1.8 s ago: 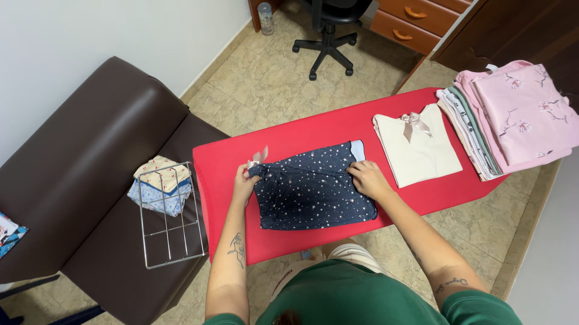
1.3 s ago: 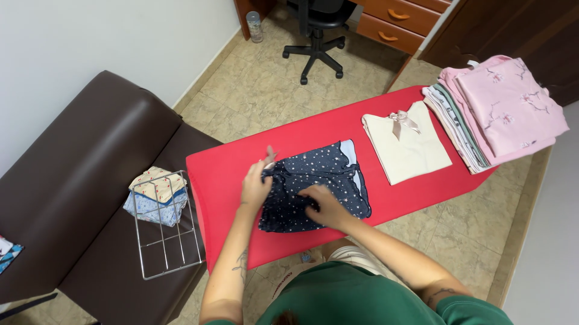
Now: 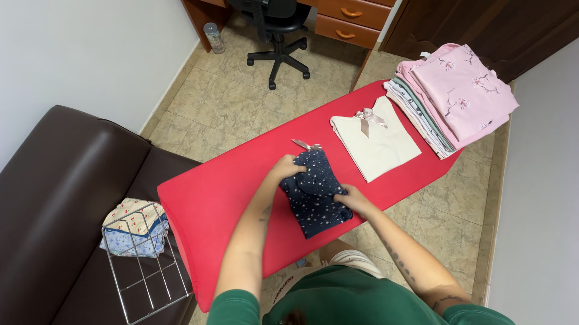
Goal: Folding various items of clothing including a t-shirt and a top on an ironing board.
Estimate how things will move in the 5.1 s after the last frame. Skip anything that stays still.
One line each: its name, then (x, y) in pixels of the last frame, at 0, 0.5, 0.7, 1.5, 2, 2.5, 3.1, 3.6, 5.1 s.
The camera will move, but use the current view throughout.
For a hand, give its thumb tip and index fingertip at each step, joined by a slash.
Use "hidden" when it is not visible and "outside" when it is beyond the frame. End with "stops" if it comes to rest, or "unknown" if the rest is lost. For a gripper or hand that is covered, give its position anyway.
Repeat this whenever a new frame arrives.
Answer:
navy star-print garment: (316, 190) (295, 185) (286, 190) (292, 193) (291, 190) (291, 192) (291, 192) (290, 189) (472, 107)
left hand: (305, 170)/(300, 165) (270, 187)/(260, 181) (260, 203)/(250, 203) (262, 199)/(253, 183) (260, 198)/(259, 176) (292, 210)/(288, 190) (285, 197)/(280, 178) (261, 201)/(246, 192) (461, 61)/(457, 54)
right hand: (334, 198)/(332, 191) (318, 162)/(311, 148) (317, 176)/(315, 162) (312, 172)/(317, 165) (310, 164)/(316, 160) (291, 172)/(288, 160) (296, 190)/(289, 177) (324, 179)/(334, 164) (518, 117)/(511, 112)

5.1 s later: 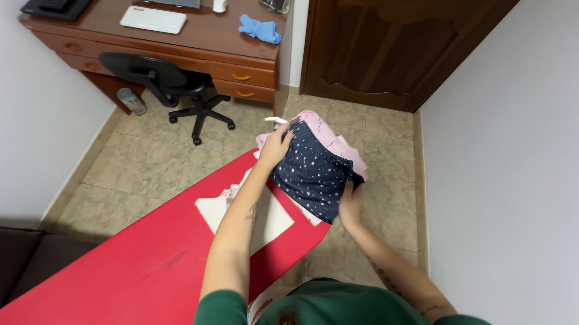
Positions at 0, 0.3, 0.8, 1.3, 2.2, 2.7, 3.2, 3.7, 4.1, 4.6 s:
navy star-print garment: (313, 172) (326, 156) (328, 156) (300, 136) stops
cream top with satin bow: (253, 217) (253, 217) (253, 217) (253, 217) (253, 217) (250, 226) (263, 219) (320, 163) (325, 161) (326, 171)
left hand: (292, 131)/(290, 123) (316, 116)/(314, 110) (312, 120)/(307, 119) (313, 137)/(316, 129) (218, 229)/(201, 228) (225, 230)/(217, 225) (235, 231)/(229, 207) (291, 178)/(276, 158) (302, 182)/(277, 170) (314, 196)/(291, 182)
right hand: (349, 179)/(348, 172) (358, 170)/(360, 164) (365, 170)/(372, 163) (346, 171)/(348, 156) (288, 214)/(283, 192) (260, 203)/(264, 192) (285, 203)/(276, 177) (342, 143)/(333, 124) (342, 133)/(339, 115) (326, 148)/(316, 130)

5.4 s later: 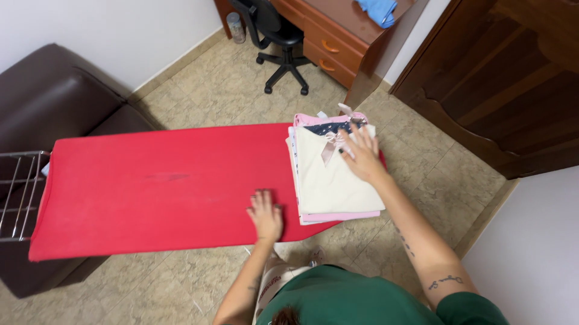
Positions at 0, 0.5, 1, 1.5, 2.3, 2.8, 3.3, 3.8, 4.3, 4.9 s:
cream top with satin bow: (337, 172) (337, 172) (337, 172) (337, 172) (337, 172) (337, 172) (339, 154) (344, 156) (339, 155) (337, 157)
left hand: (277, 206)/(265, 189) (268, 209)/(257, 194) (268, 208)/(257, 192) (262, 223)/(257, 206) (213, 313)/(211, 291) (256, 259)/(259, 245) (307, 182)/(313, 180) (312, 177)/(309, 174) (309, 176)/(302, 171) (309, 180)/(301, 174)
right hand: (341, 153)/(341, 131) (337, 160)/(334, 140) (341, 158)/(339, 136) (386, 180)/(386, 157) (314, 309)/(316, 285) (371, 229)/(374, 217) (368, 189)/(369, 172) (377, 172)/(369, 166) (365, 168)/(360, 168) (362, 177)/(361, 179)

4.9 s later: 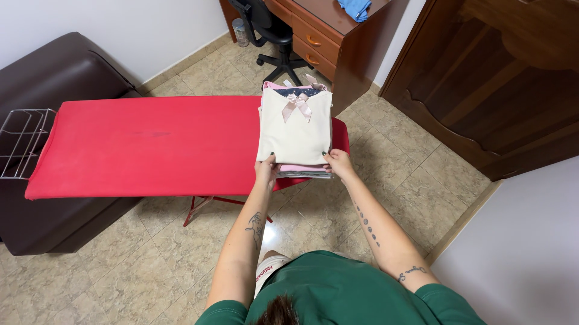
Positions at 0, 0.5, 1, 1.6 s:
left hand: (273, 153)/(268, 149) (260, 148)/(269, 148) (255, 158)/(249, 157) (256, 148)/(257, 151)
right hand: (324, 154)/(324, 157) (289, 127)/(286, 106) (323, 110)/(320, 95) (341, 142)/(337, 148)

